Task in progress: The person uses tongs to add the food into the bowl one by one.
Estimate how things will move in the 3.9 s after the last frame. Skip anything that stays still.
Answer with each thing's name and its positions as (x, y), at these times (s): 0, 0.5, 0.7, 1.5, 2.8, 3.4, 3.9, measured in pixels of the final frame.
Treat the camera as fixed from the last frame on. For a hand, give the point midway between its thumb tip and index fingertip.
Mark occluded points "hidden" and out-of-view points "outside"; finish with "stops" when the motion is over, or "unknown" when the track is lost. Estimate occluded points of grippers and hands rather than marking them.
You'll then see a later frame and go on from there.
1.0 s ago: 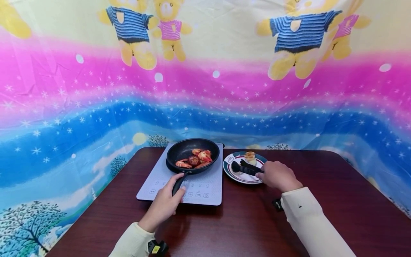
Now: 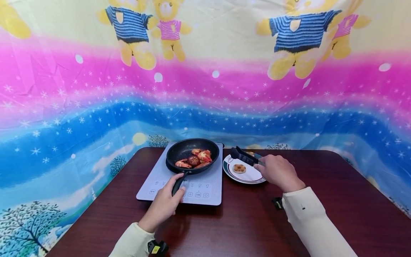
black tongs: (247, 157) (249, 166) (250, 167) (251, 167) (250, 169) (250, 161) (227, 154)
right hand: (259, 165) (264, 171) (265, 172) (267, 174) (263, 180) (263, 170) (241, 163)

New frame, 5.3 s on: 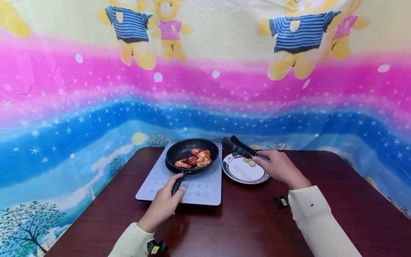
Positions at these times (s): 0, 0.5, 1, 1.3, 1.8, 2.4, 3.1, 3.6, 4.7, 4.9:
black tongs: (241, 148) (260, 155) (259, 160) (258, 160) (255, 161) (250, 164) (257, 170) (259, 167) (251, 164) (253, 163)
lotus root slice: (247, 158) (247, 158) (247, 158) (247, 158) (243, 156) (240, 157) (234, 168) stops
pale green vegetable slice: (251, 163) (251, 163) (251, 163) (251, 163) (247, 162) (245, 161) (244, 164) (244, 164) (242, 160) (244, 160)
right hand: (257, 157) (273, 164) (273, 172) (270, 174) (267, 175) (264, 174) (274, 175) (275, 176) (264, 169) (266, 169)

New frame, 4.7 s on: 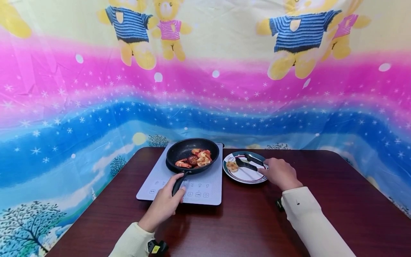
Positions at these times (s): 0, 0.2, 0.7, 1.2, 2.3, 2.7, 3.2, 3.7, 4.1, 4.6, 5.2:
black tongs: (251, 163) (253, 163) (254, 167) (254, 165) (253, 165) (256, 163) (257, 164) (256, 164) (256, 162) (244, 150) (226, 156)
pale green vegetable slice: (243, 160) (244, 160) (242, 161) (242, 161) (243, 159) (246, 160) (246, 160) (242, 162) (242, 161) (226, 142) (210, 150)
right hand: (264, 168) (266, 168) (269, 172) (267, 173) (265, 173) (269, 171) (270, 177) (269, 170) (269, 169) (256, 158) (239, 164)

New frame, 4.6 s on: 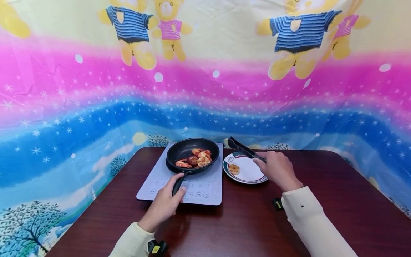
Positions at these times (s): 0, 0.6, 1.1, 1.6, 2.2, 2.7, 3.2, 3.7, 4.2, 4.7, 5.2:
black tongs: (244, 150) (227, 156) (224, 157) (221, 158) (234, 153) (250, 163) (246, 169) (240, 169) (239, 168) (242, 169) (245, 170)
pale green vegetable slice: (226, 142) (210, 150) hidden hidden (213, 155) stops
right hand: (257, 158) (239, 164) (236, 167) (234, 170) (249, 162) (266, 174) (261, 179) (253, 182) (251, 182) (256, 181) (259, 180)

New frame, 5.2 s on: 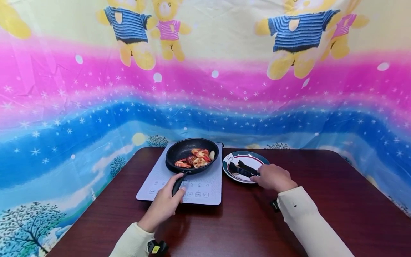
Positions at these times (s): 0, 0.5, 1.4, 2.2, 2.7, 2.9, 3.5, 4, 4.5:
black tongs: (244, 169) (246, 167) (225, 154) (221, 159) (223, 163) (232, 162) (258, 163) (272, 167) (275, 170)
lotus root slice: (234, 170) (235, 168) (209, 147) (207, 154) (205, 159) stops
right hand: (258, 179) (260, 176) (241, 164) (236, 171) (240, 182) (249, 184) (279, 178) (293, 180) (296, 184)

